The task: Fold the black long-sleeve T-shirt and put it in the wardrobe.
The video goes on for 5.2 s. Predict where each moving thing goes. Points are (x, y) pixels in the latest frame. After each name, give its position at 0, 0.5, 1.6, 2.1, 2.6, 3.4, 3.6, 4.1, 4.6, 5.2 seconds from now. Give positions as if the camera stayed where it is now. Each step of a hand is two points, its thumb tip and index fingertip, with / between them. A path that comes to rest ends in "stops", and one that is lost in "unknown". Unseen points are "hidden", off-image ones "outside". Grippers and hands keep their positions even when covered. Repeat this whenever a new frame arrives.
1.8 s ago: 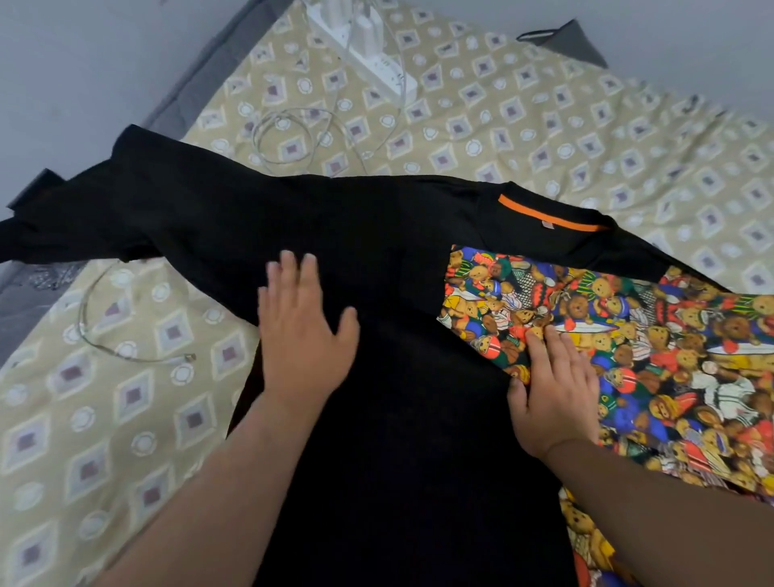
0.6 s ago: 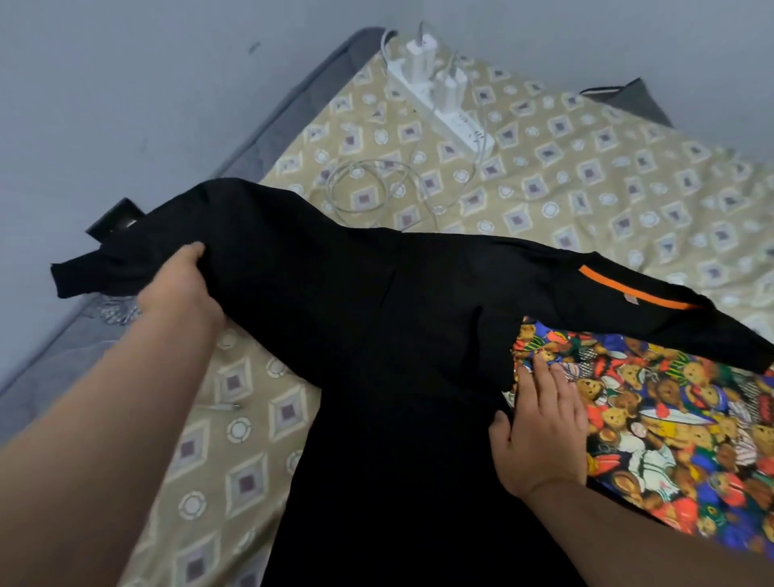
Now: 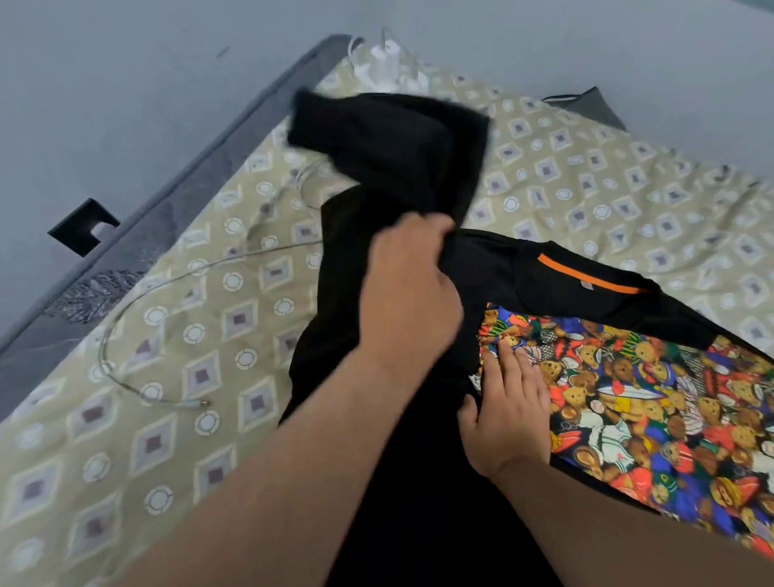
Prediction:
black long-sleeve T-shirt with teddy bear print: (466, 424) (483, 438) (491, 453) (467, 449) (465, 446) (489, 447) (483, 447) (462, 466) (462, 466) (469, 429)
left hand: (421, 277)/(439, 224) (419, 445)/(392, 392) (418, 438)/(390, 380) (429, 487)/(376, 446) (441, 498)/(378, 447) (526, 362)/(516, 297) (445, 319)/(406, 277) (441, 327)/(409, 282) (434, 329)/(402, 286) (444, 327)/(409, 286)
right hand: (468, 394)/(488, 352) (466, 397)/(487, 355) (702, 442)/(719, 452) (677, 426)/(668, 427) outside (653, 464)/(667, 427) (646, 463)/(665, 429) (643, 463)/(668, 430) (649, 465)/(669, 431) (654, 377)/(701, 312)

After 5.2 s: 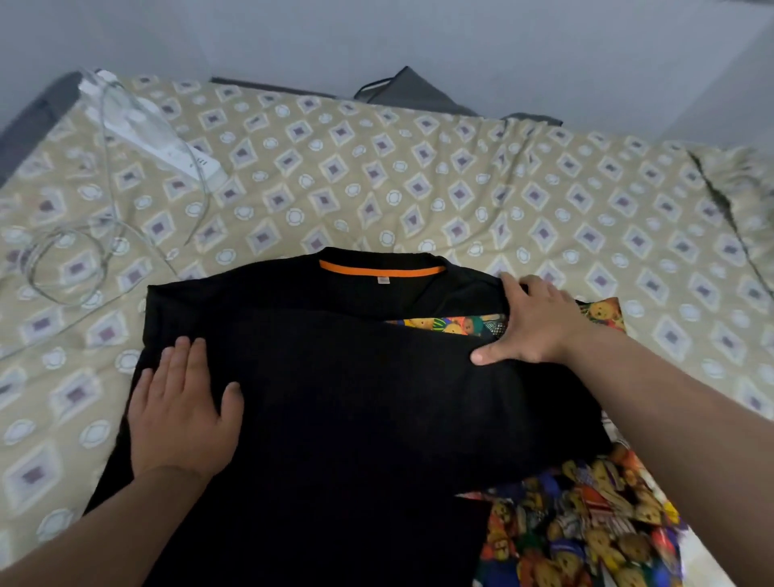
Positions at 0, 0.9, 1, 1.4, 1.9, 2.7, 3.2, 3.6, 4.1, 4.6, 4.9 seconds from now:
black long-sleeve T-shirt with teddy bear print: (363, 448) (349, 468) (341, 493) outside outside outside outside outside outside outside outside
left hand: (232, 381)/(196, 343) (250, 336)/(241, 340) (233, 355)/(220, 372) outside outside outside outside outside (57, 584)/(81, 576) outside outside
right hand: (467, 353)/(505, 269) (478, 356)/(503, 337) (501, 386)/(512, 373) outside/(574, 561) outside outside outside outside (627, 551)/(638, 564) outside outside

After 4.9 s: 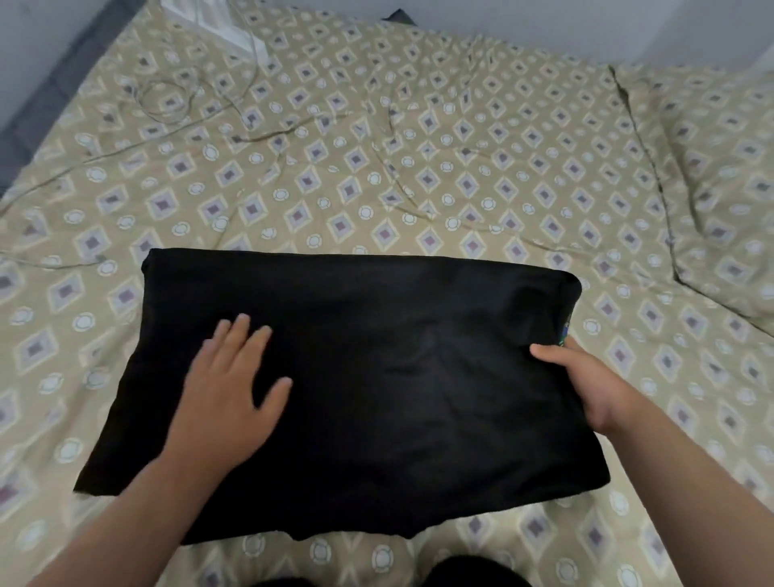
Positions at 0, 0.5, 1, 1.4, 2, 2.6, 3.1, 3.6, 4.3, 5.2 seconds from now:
black long-sleeve T-shirt with teddy bear print: (351, 387) (351, 391) (291, 389) (275, 392) (276, 397) (257, 392) (256, 390) (260, 389) (320, 349) (381, 310)
left hand: (278, 381)/(256, 333) (424, 320)/(407, 277) (256, 293)/(303, 303) (331, 330)/(298, 320) (307, 333)/(255, 314) (155, 372)/(137, 350) (209, 345)/(184, 295) (221, 304)/(203, 273) (254, 304)/(253, 294) (332, 264)/(298, 272)
right hand: (528, 348)/(521, 333) (537, 345)/(499, 354) (296, 326)/(329, 255) (366, 377)/(348, 374) (359, 424)/(372, 364) (310, 425)/(319, 370) (291, 370)/(299, 319) (295, 344)/(322, 296) (393, 319)/(401, 311) (451, 302)/(469, 310)

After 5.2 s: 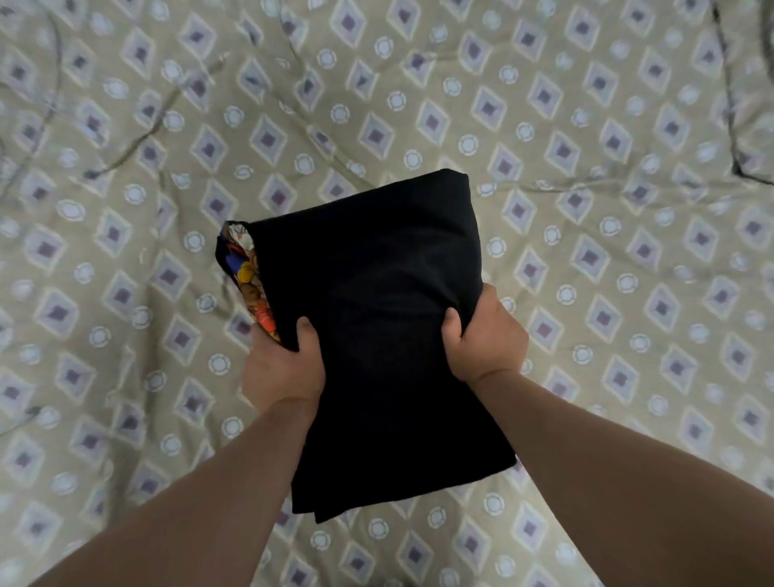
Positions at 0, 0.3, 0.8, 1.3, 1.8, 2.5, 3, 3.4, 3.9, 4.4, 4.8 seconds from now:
black long-sleeve T-shirt with teddy bear print: (375, 345) (376, 347) (388, 345) (393, 345) (393, 348) (393, 396) hidden hidden hidden hidden hidden
left hand: (297, 318)/(263, 329) (296, 320)/(267, 328) (310, 325)/(281, 344) (306, 325)/(283, 345) (304, 322)/(281, 343) (313, 367)/(307, 366) unknown
right hand: (453, 309)/(475, 297) (453, 309)/(477, 297) (454, 311)/(472, 306) (451, 312)/(469, 306) (454, 310)/(471, 305) (473, 346)/(471, 343) unknown

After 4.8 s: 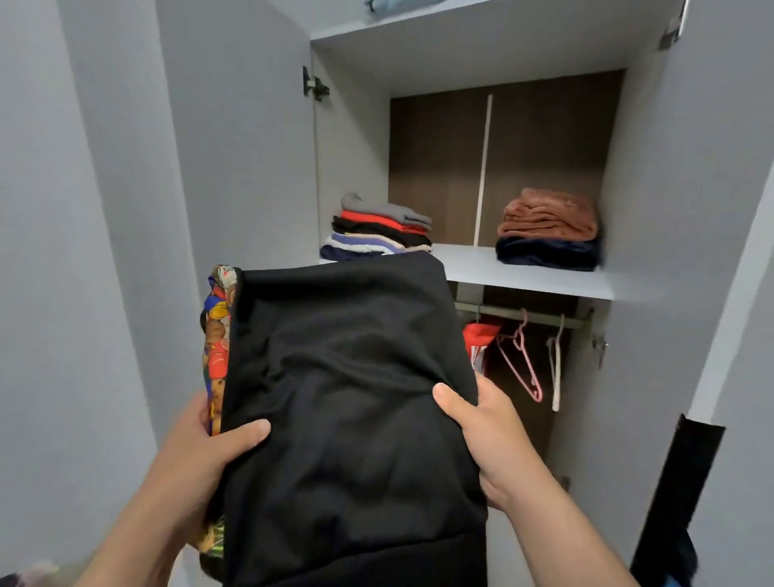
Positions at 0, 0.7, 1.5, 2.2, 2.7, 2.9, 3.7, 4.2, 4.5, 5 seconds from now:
black long-sleeve T-shirt with teddy bear print: (345, 430) (436, 312) (461, 264) (465, 245) (552, 201) (551, 217) (553, 242) (549, 230) (544, 223) (534, 213)
left hand: (273, 436)/(262, 385) (390, 302)/(389, 283) (427, 238)/(429, 237) (439, 209)/(437, 210) (515, 168)/(513, 165) (521, 183)/(514, 186) (544, 201)/(541, 208) (536, 191)/(535, 191) (523, 193)/(521, 185) (490, 191)/(496, 194)
right hand: (432, 388)/(427, 366) (489, 304)/(487, 289) (500, 251)/(499, 239) (500, 215)/(505, 197) (590, 172)/(595, 159) (588, 191)/(589, 179) (564, 204)/(569, 213) (570, 195)/(583, 196) (558, 193)/(575, 190) (553, 195)/(564, 197)

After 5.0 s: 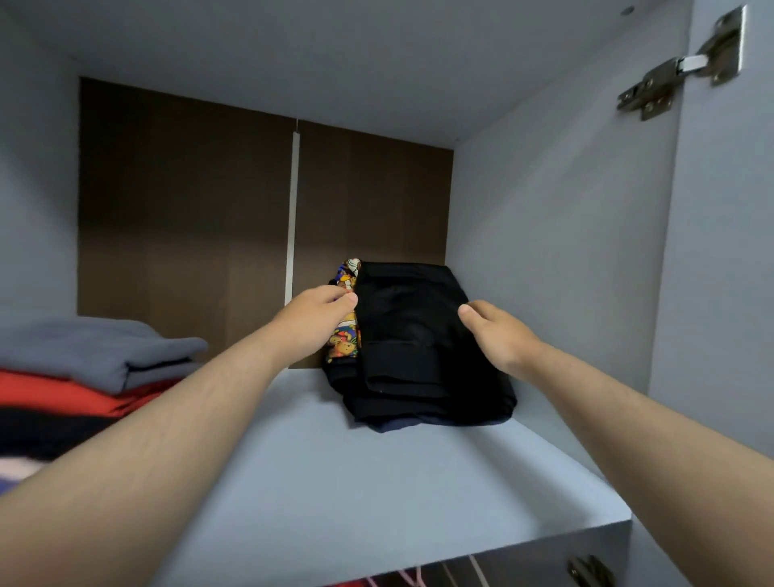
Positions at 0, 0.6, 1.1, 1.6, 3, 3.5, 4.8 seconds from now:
gray wardrobe door with black handle: (723, 303) (723, 303) (723, 303) (723, 303) (575, 536) (494, 551) (478, 540)
left hand: (352, 295)/(355, 298) (339, 471)/(302, 391) unknown
right hand: (461, 307)/(461, 307) (516, 452)/(504, 384) outside/(692, 584) unknown

